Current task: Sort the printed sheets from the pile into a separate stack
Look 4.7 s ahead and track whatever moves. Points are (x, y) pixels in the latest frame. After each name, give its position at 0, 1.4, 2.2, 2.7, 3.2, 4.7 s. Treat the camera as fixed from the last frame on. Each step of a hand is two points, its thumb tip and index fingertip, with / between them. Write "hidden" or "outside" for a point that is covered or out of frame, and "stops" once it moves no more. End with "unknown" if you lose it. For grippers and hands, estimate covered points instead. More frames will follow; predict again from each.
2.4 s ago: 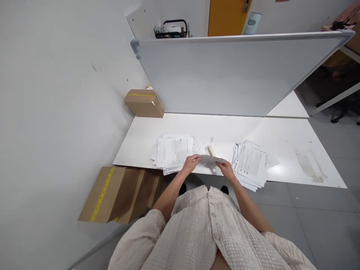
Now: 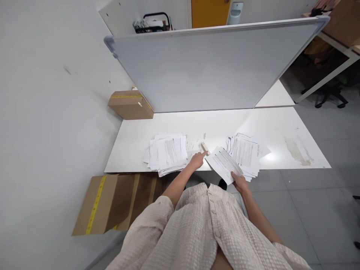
printed paper sheets: (223, 164) (246, 157) stops
printed paper sheets: (174, 150) (174, 150) (172, 153) (195, 163) (198, 164) (200, 159)
left hand: (202, 158)/(207, 152) (180, 165)/(176, 156) (176, 160)/(176, 162) (180, 166)/(177, 159) (174, 166)/(176, 165) (192, 157)/(193, 151)
right hand: (231, 171)/(231, 170) (255, 171)/(257, 172) (196, 163)/(195, 163) (201, 159)/(201, 157) (204, 161)/(203, 159) (211, 160)/(206, 158)

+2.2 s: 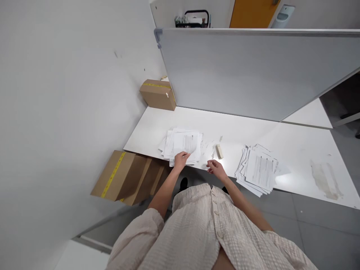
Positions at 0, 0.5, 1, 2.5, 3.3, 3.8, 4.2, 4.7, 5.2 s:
printed paper sheets: (188, 146) (207, 161) (210, 163) (213, 159) (214, 159) (214, 158) (217, 157) (221, 160) (223, 157)
left hand: (190, 154)/(190, 156) (192, 160)/(191, 153) (187, 159)/(188, 159) (206, 155)/(208, 150) (206, 155)/(209, 151) (207, 155)/(211, 154) (208, 153)/(208, 151) (212, 156)/(213, 155) (215, 153)/(213, 158)
right hand: (209, 162)/(208, 162) (215, 159)/(215, 157) (217, 162)/(216, 160) (225, 163)/(220, 159) (223, 162)/(221, 159) (222, 161)/(220, 160) (225, 159)/(221, 158) (226, 162)/(223, 161) (231, 165)/(229, 162)

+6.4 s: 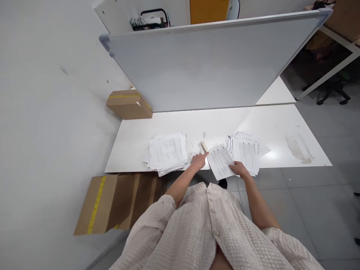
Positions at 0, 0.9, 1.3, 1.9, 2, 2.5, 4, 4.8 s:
printed paper sheets: (220, 162) (246, 156) stops
printed paper sheets: (172, 150) (172, 150) (172, 150) (170, 152) (171, 152) (186, 162) (197, 160) (193, 156)
left hand: (203, 159)/(208, 152) (180, 163)/(175, 155) (181, 167)/(179, 159) (177, 163)/(177, 166) (175, 162)/(176, 165) (195, 176)/(197, 176) (171, 159)/(173, 161) (199, 170)/(201, 170)
right hand: (230, 166)/(230, 167) (253, 160)/(259, 159) (213, 159)/(213, 154) (195, 166)/(193, 162) (195, 167)/(193, 163) (191, 162)/(191, 163) (201, 160)/(200, 158) (198, 159)/(199, 163)

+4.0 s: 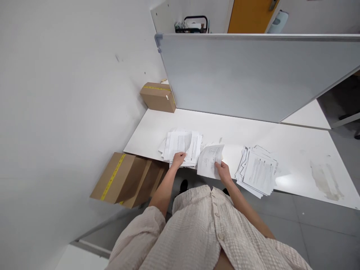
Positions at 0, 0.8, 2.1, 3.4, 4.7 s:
printed paper sheets: (210, 161) (209, 156) (220, 162) (243, 177) (234, 170)
left hand: (186, 154)/(187, 156) (213, 171)/(215, 172) (210, 159)/(211, 159) (215, 164)/(217, 158) (214, 163)/(222, 157)
right hand: (216, 162)/(214, 160) (215, 160)/(214, 165) (226, 166)/(225, 163) (253, 183)/(253, 186) (244, 176)/(243, 178)

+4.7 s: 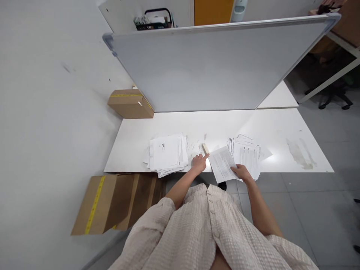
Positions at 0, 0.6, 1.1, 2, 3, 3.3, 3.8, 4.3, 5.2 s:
printed paper sheets: (222, 165) (246, 159) stops
printed paper sheets: (166, 151) (166, 151) (171, 151) (206, 159) (205, 161) (201, 165) (200, 166) (206, 161) (208, 162)
left hand: (202, 162)/(209, 154) (180, 163)/(177, 157) (175, 165)/(176, 161) (178, 170)/(178, 162) (177, 165)/(178, 167) (179, 166)/(181, 166) (200, 178)/(200, 170) (193, 161)/(195, 159) (197, 160)/(199, 160)
right hand: (232, 168)/(232, 170) (256, 162)/(262, 162) (199, 167)/(199, 164) (208, 161)/(208, 161) (206, 163)/(206, 162) (203, 163)/(202, 160) (204, 165)/(202, 164) (212, 164)/(210, 161) (213, 164)/(211, 162)

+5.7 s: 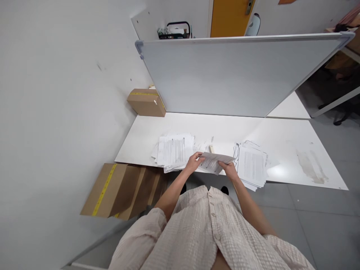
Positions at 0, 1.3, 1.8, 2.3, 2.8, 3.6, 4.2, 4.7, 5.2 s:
printed paper sheets: (215, 162) (213, 163) (222, 166) (231, 174) (229, 168) (228, 168) (252, 164) stops
left hand: (204, 158)/(204, 157) (200, 158)/(201, 159) (203, 161)/(201, 163) (211, 164)/(211, 167) (209, 159)/(212, 154) (207, 163)/(212, 156) (187, 164)/(185, 155) (186, 162)/(187, 159) (188, 163)/(190, 163)
right hand: (219, 162)/(218, 159) (226, 169)/(223, 167) (231, 174)/(229, 170) (236, 184)/(237, 182) (233, 178)/(234, 178) (232, 177)/(232, 177) (253, 179)/(253, 186) (212, 167)/(213, 172) (199, 157)/(195, 164)

